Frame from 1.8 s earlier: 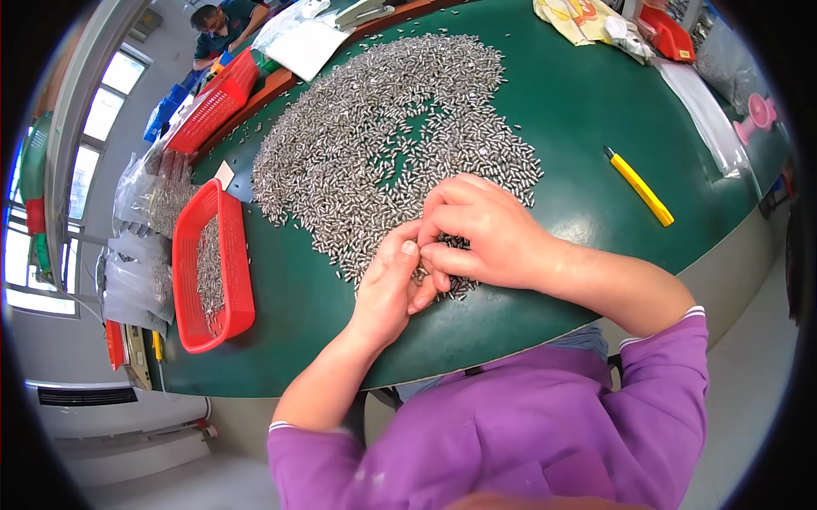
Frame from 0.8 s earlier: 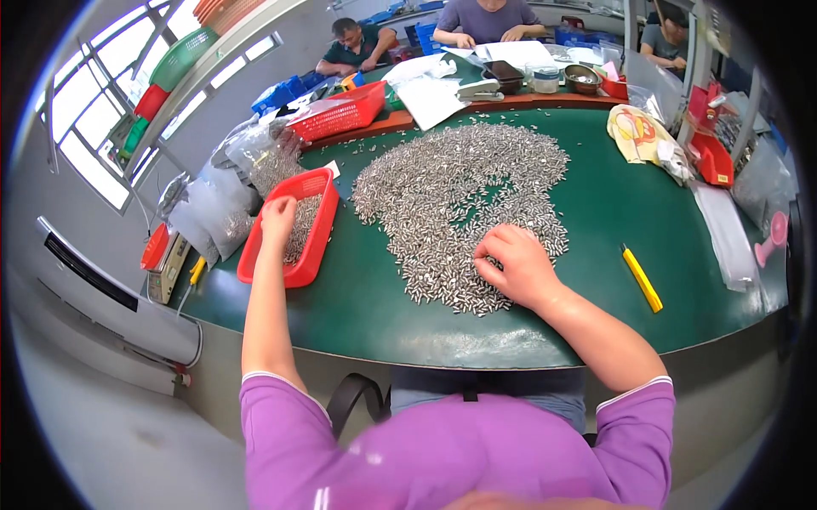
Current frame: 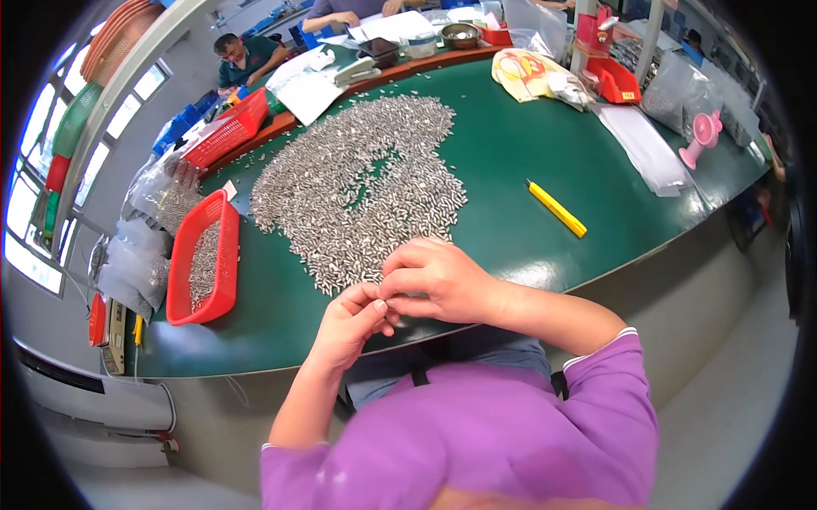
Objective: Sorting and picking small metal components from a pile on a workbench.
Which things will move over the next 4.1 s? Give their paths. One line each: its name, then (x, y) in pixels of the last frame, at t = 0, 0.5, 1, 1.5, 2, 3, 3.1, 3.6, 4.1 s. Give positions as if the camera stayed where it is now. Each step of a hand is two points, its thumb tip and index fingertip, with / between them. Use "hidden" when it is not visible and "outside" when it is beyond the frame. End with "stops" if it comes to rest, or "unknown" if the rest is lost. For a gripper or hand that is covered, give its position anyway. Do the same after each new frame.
yellow utility knife: (557, 209) (557, 207) (450, 336) (424, 329) (422, 328) (545, 215) stops
small silver metal part: (384, 303) (398, 316) (398, 322) (397, 323) (398, 324) (396, 310) (401, 304) (401, 296) (398, 298)
left hand: (381, 302)/(386, 296) (395, 324)/(390, 314) (391, 328)/(389, 322) (392, 328)/(386, 324) (393, 330)/(387, 326) (390, 315)/(386, 309) (397, 312)/(392, 306) (397, 308)/(392, 276) (396, 308)/(393, 268)
right hand: (395, 305)/(389, 293) (569, 218)/(576, 209) (467, 366)/(451, 322) (460, 365)/(429, 327) (462, 365)/(429, 326) (449, 287)/(442, 274) (432, 288)/(426, 276) (421, 300)/(423, 290) (416, 302)/(420, 294)

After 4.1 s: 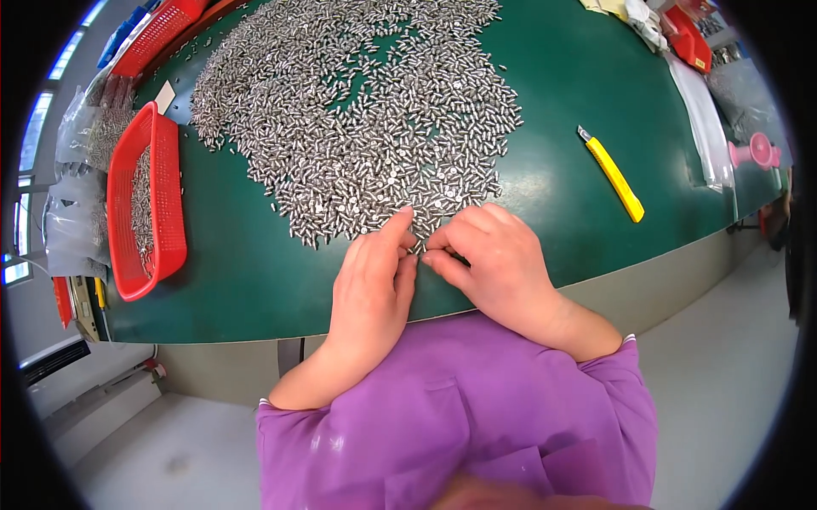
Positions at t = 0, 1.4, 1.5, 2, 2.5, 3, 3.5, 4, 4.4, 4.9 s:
left hand: (407, 260)/(409, 210) (400, 263)/(405, 217) (399, 263)/(403, 218) (404, 262)/(400, 214) (402, 272)/(405, 223) (404, 275)/(407, 231) (403, 280)/(407, 234) (382, 274)/(391, 228) (383, 269)/(392, 226) (395, 257)/(395, 212)
right hand: (436, 256)/(444, 249) (435, 256)/(442, 250) (436, 259)/(444, 252) (433, 254)/(436, 244) (433, 263)/(441, 258) (434, 268)/(440, 261) (433, 275)/(432, 262) (446, 257)/(441, 242) (432, 247)/(432, 244) (437, 257)/(442, 251)

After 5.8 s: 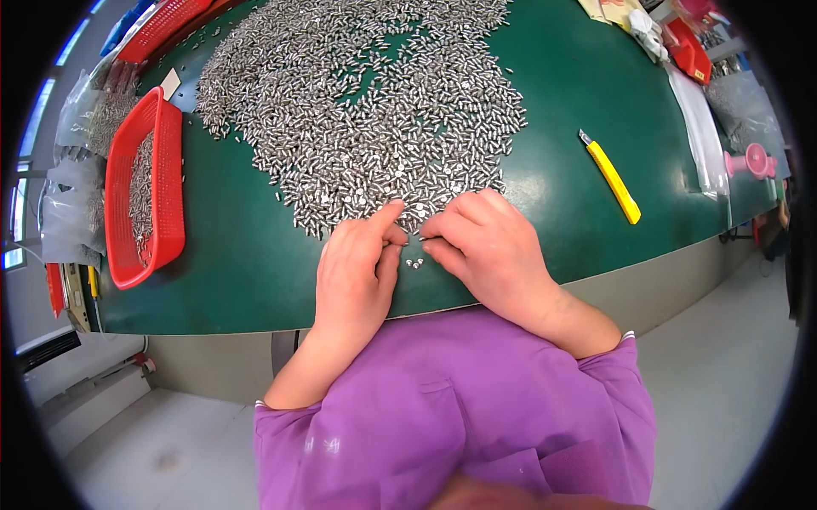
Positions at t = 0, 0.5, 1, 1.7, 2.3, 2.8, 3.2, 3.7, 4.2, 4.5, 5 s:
left hand: (389, 246)/(402, 204) (396, 249)/(398, 203) (396, 253)/(404, 204) (392, 263)/(401, 212) (395, 274)/(400, 214) (386, 265)/(401, 217) (401, 273)/(414, 216) (406, 284)/(417, 224) (394, 246)/(392, 236) (393, 249)/(390, 241) (390, 271)/(399, 252)
right hand: (437, 245)/(441, 238) (432, 247)/(439, 239) (442, 253)/(448, 247) (433, 267)/(437, 251) (458, 231)/(453, 218) (450, 253)/(451, 244) (445, 266)/(438, 253) (449, 273)/(445, 256) (447, 240)/(448, 232) (456, 234)/(453, 224) (461, 255)/(462, 242)

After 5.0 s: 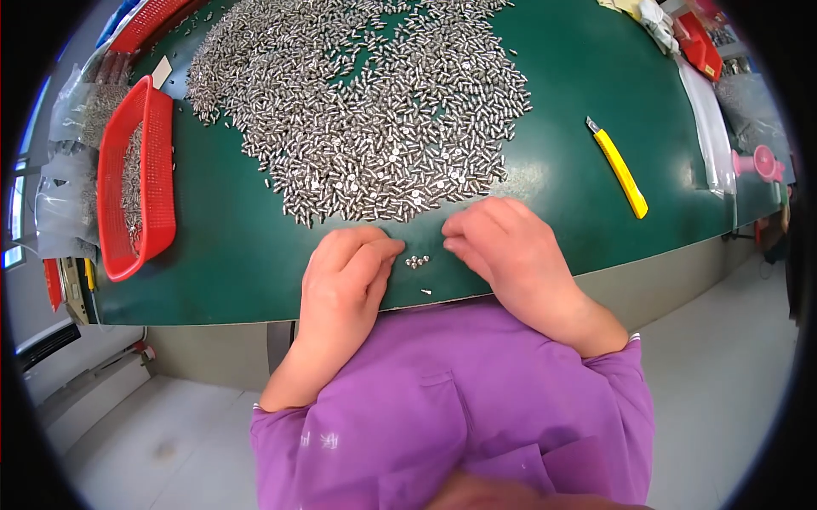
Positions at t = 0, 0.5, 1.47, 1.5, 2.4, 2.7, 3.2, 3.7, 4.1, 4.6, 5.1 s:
small silver metal pin: (426, 292) (426, 292) (426, 292) (426, 292) (426, 292) (412, 270) (419, 273) hidden hidden hidden hidden
left hand: (384, 259)/(394, 240) (386, 261)/(398, 210) (395, 229)/(394, 218) (396, 229)/(394, 218) (388, 260)/(405, 220) (379, 262)/(393, 207) (382, 263)/(393, 204) (388, 267)/(398, 206) (396, 273)/(404, 208) (414, 276)/(427, 212) (372, 271)/(372, 218)
right hand: (459, 244)/(460, 231) (451, 264)/(435, 245) (450, 221)/(455, 211) (451, 224)/(456, 212) (446, 261)/(444, 244) (448, 279)/(434, 267) (448, 293)/(430, 284) (450, 278)/(449, 273) (464, 247)/(460, 236) (450, 269)/(439, 249) (469, 240)/(449, 214)

